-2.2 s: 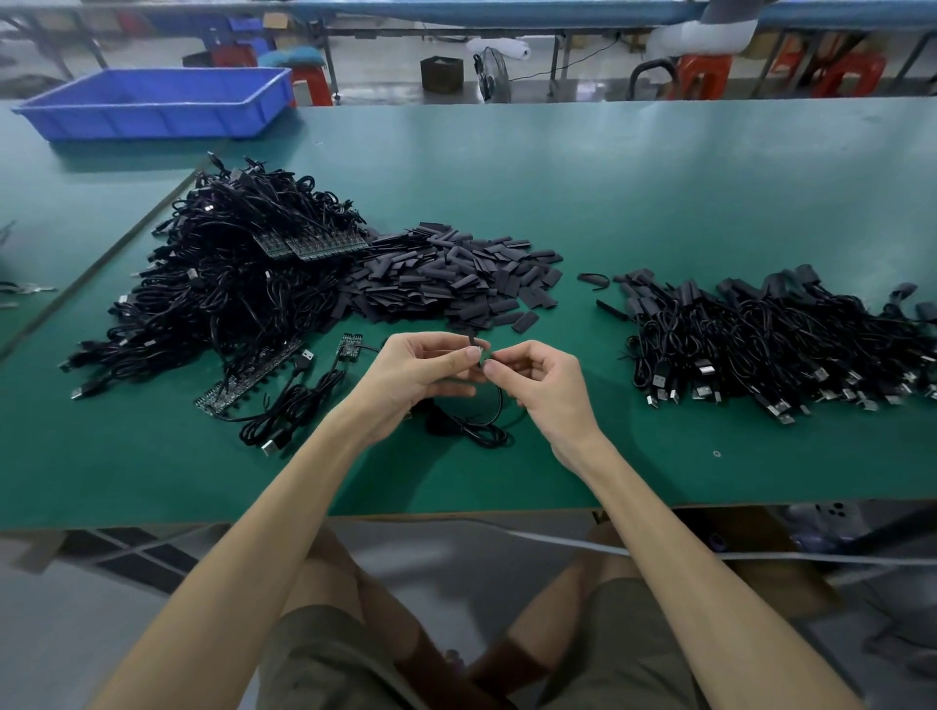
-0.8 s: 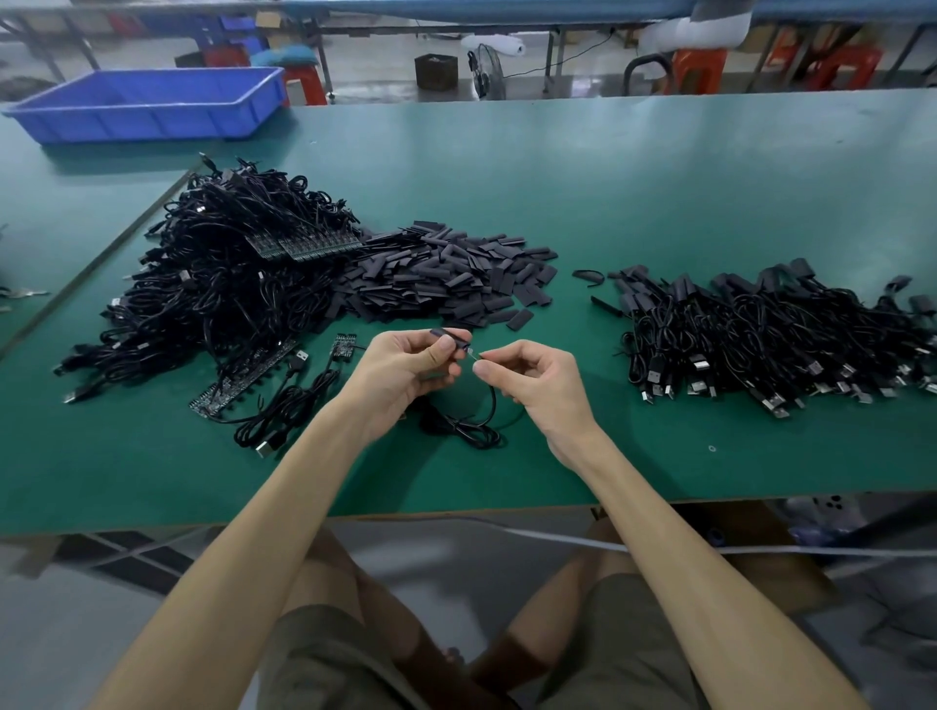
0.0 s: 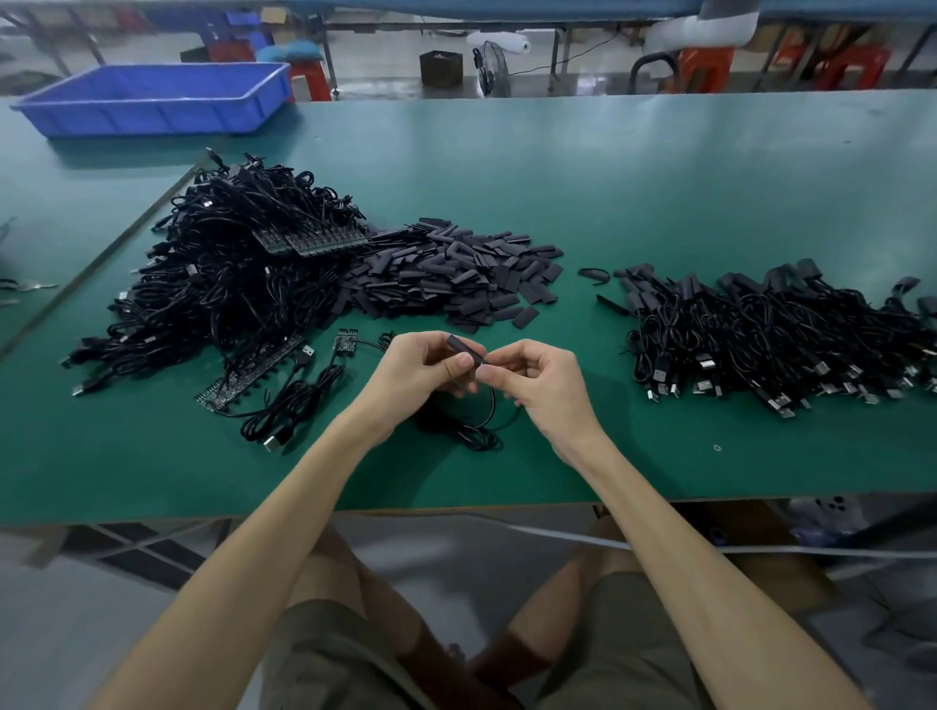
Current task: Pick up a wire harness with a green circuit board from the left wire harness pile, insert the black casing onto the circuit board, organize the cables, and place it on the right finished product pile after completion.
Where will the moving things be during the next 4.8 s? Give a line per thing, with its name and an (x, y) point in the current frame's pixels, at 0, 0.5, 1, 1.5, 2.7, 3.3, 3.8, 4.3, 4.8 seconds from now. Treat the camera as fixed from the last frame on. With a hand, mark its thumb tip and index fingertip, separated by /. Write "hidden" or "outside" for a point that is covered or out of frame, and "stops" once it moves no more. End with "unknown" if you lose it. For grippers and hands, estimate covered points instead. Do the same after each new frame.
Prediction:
black USB cable with circuit board: (468, 425) (471, 416) (486, 425) (522, 442) (529, 436) (534, 440) (533, 439) (534, 435) (534, 442)
small black casing sleeve: (463, 348) (463, 340) (453, 361) (470, 374) (470, 370) (474, 374) (469, 372) (472, 361) (460, 357)
left hand: (469, 357)/(478, 355) (452, 332)/(460, 348) (451, 371)/(446, 355) (464, 381)/(474, 366) (463, 381)/(473, 359) (468, 383)/(476, 370) (474, 379)/(482, 364) (455, 365)/(450, 351) (444, 353)/(447, 338)
right hand: (474, 373)/(485, 365) (479, 374)/(484, 369) (486, 361)/(481, 374) (484, 371)/(485, 386) (484, 364)/(482, 374) (484, 363)/(486, 380) (485, 361)/(487, 379) (493, 355)/(490, 368) (477, 367)/(479, 378)

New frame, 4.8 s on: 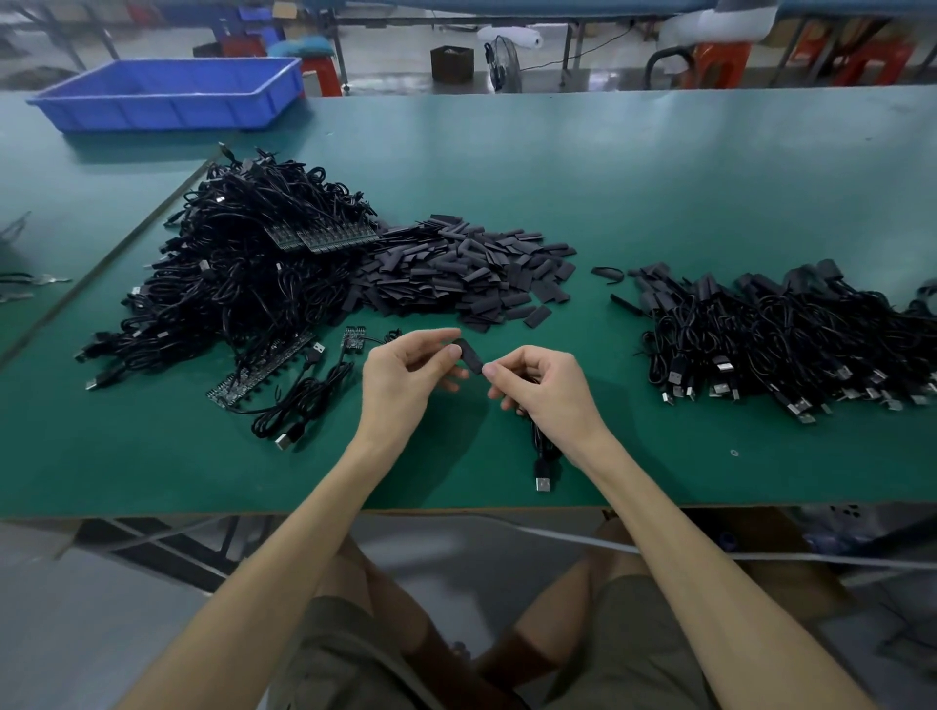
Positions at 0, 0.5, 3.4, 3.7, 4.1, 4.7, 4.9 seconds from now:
black USB cable with circuit board: (545, 444) (543, 442) (695, 340) stops
black USB cable with circuit board: (391, 337) (391, 337) (391, 337) (396, 365) (457, 385) (483, 411) (484, 411)
black USB cable with circuit board: (322, 394) (322, 394) (322, 394) (351, 386) (394, 376) (451, 397) (454, 397)
left hand: (454, 352)/(457, 337) (455, 351)/(458, 343) (518, 277)/(534, 277) (364, 329)/(328, 310) (437, 340)/(428, 330) (494, 349)/(494, 347) (493, 353)/(494, 348)
right hand: (487, 367)/(489, 377) (492, 365)/(493, 375) (508, 369)/(493, 372) (501, 363)/(487, 362) (502, 347)/(497, 339) (503, 351)/(506, 351) (503, 353)/(507, 353)

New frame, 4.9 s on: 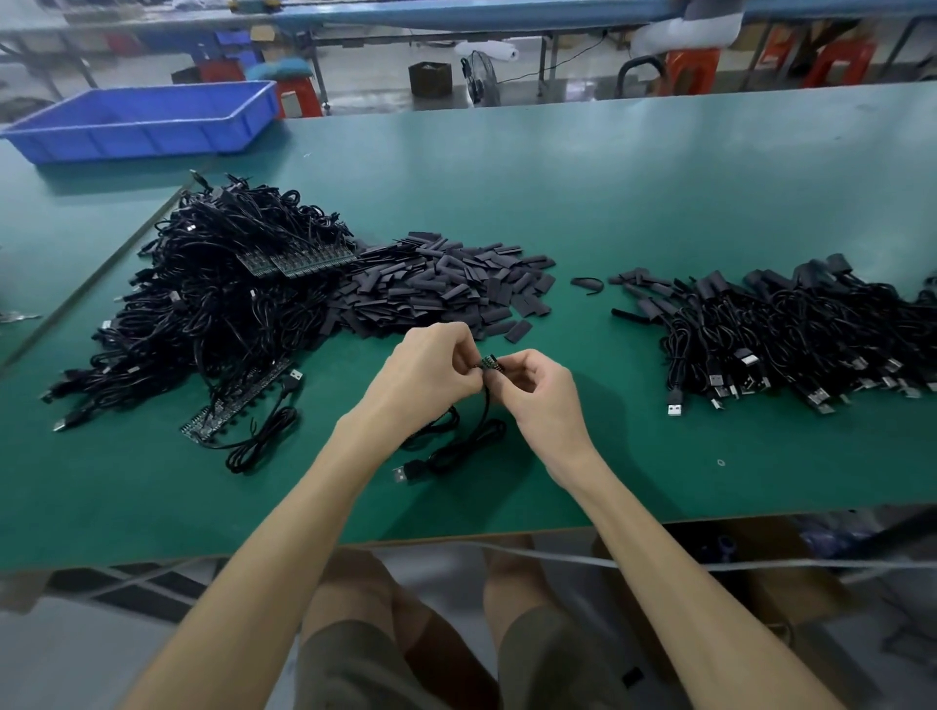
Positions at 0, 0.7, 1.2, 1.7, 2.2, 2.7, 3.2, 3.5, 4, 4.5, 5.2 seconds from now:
black USB cable with circuit board: (466, 439) (467, 439) (465, 437) (484, 414) (442, 413) (445, 407) (448, 407) (449, 407) (450, 417) stops
black USB cable with circuit board: (435, 425) (377, 461) (335, 407) stops
small black casing sleeve: (518, 331) (518, 331) (518, 331) (518, 331) (518, 333) (525, 326) (520, 346) stops
left hand: (476, 374)/(476, 369) (440, 356)/(442, 354) (501, 383)/(487, 366) (493, 376)/(497, 398) (467, 360)/(479, 378) (468, 358)/(477, 377) (470, 359)/(481, 378) (472, 360)/(481, 380) (479, 368)/(485, 393) stops
right hand: (487, 373)/(490, 372) (493, 370)/(494, 372) (504, 359)/(495, 357) (507, 360)/(498, 359) (515, 337)/(522, 322) (534, 316)/(525, 323) (503, 355)/(501, 341) (503, 352)/(501, 347) (508, 355)/(506, 347) (511, 354)/(507, 347) (503, 351)/(504, 343)

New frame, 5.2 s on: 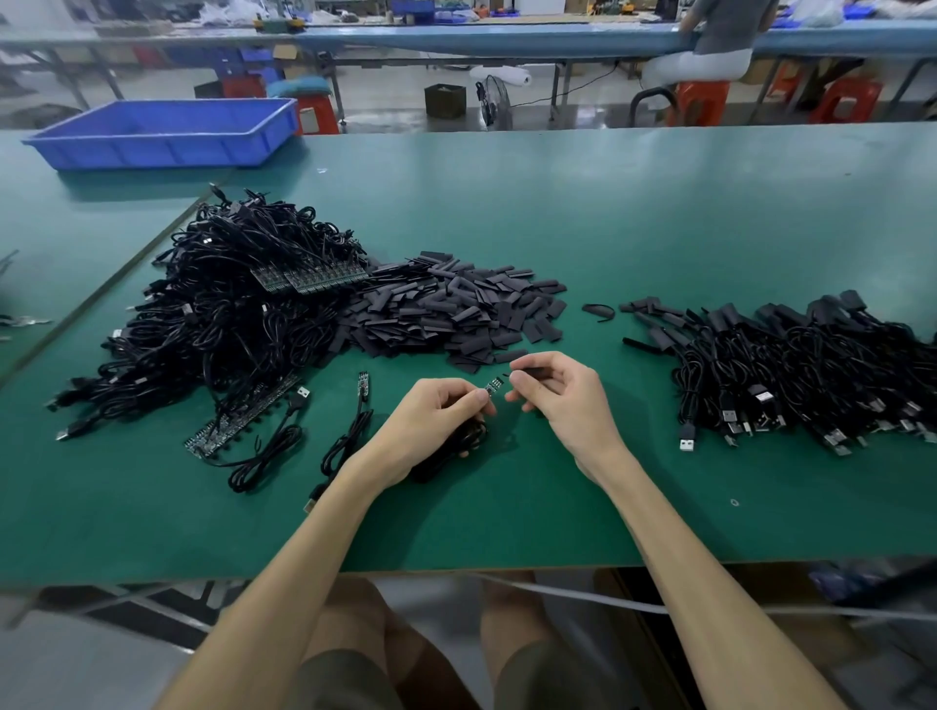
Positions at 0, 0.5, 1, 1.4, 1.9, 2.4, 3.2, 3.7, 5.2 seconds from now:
small black casing sleeve: (527, 375) (527, 378) (526, 381) (523, 386) (521, 389) (520, 390) (512, 395) stops
left hand: (486, 390)/(492, 416) (487, 391)/(493, 417) (488, 397)/(494, 424) (489, 401)/(494, 427) (482, 398)/(483, 426) (479, 393)/(481, 421) (484, 398)/(483, 426) (481, 410)/(488, 423) (478, 399)/(473, 426)
right hand: (512, 377)/(513, 369) (509, 387)/(514, 375) (507, 392)/(513, 377) (505, 400)/(509, 381) (502, 405)/(504, 384) (502, 404)/(505, 383) (489, 413)/(490, 391) (493, 416)/(489, 398) (491, 417)/(489, 400)

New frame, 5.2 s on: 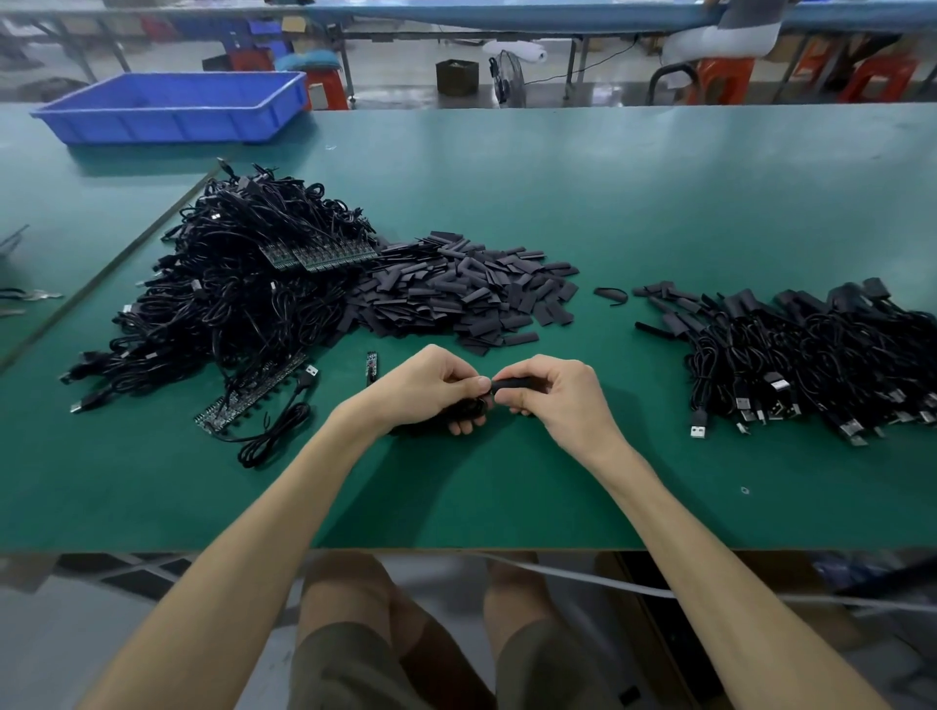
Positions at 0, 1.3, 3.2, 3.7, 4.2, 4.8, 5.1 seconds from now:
black USB cable with circuit board: (451, 414) (451, 413) (680, 365) (693, 360) stops
black USB cable with circuit board: (372, 370) (372, 370) (372, 370) (372, 370) (372, 370) (346, 445) (386, 434)
small black casing sleeve: hidden hidden hidden hidden hidden (500, 357) (508, 380)
left hand: (485, 382)/(480, 408) (482, 376)/(477, 407) (653, 370)/(660, 369) (667, 386)/(690, 370) (529, 316)/(557, 312) (388, 358)/(380, 368) (449, 361)/(462, 375)

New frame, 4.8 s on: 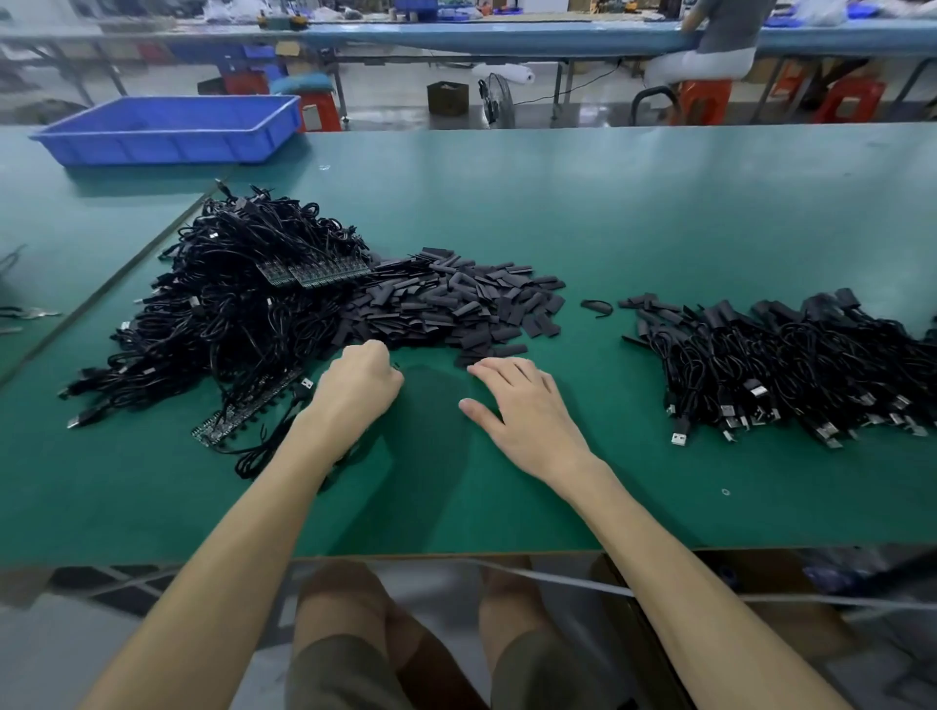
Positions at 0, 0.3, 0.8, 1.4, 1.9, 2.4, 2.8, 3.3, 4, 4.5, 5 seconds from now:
black USB cable with circuit board: (341, 454) (382, 442) (420, 423) (445, 400) (441, 406) (440, 405) (427, 420) (432, 416) (431, 404) (435, 388) (443, 402)
small black casing sleeve: (490, 366) (499, 388) (503, 378) (508, 386) (504, 390) (498, 394) (504, 385) (498, 391) (488, 403) (485, 385) (493, 389)
left hand: (382, 369)/(374, 378) (441, 371)/(454, 384) (448, 378)/(462, 392) (454, 382)/(453, 407) (457, 385)/(465, 406) (452, 381)/(460, 395) (469, 382)/(465, 392) (460, 384)/(461, 403) (450, 388)/(449, 406) (460, 378)/(459, 398) (462, 383)/(449, 415)
right hand: (467, 396)/(473, 362) (488, 388)/(489, 372) (511, 368)/(501, 369) (496, 392)/(487, 380) (494, 398)/(485, 385) (484, 407)/(477, 388) (490, 395)/(489, 383) (486, 402)/(483, 386) (475, 414)/(476, 403) (488, 385)/(481, 397) (481, 401)/(476, 386)

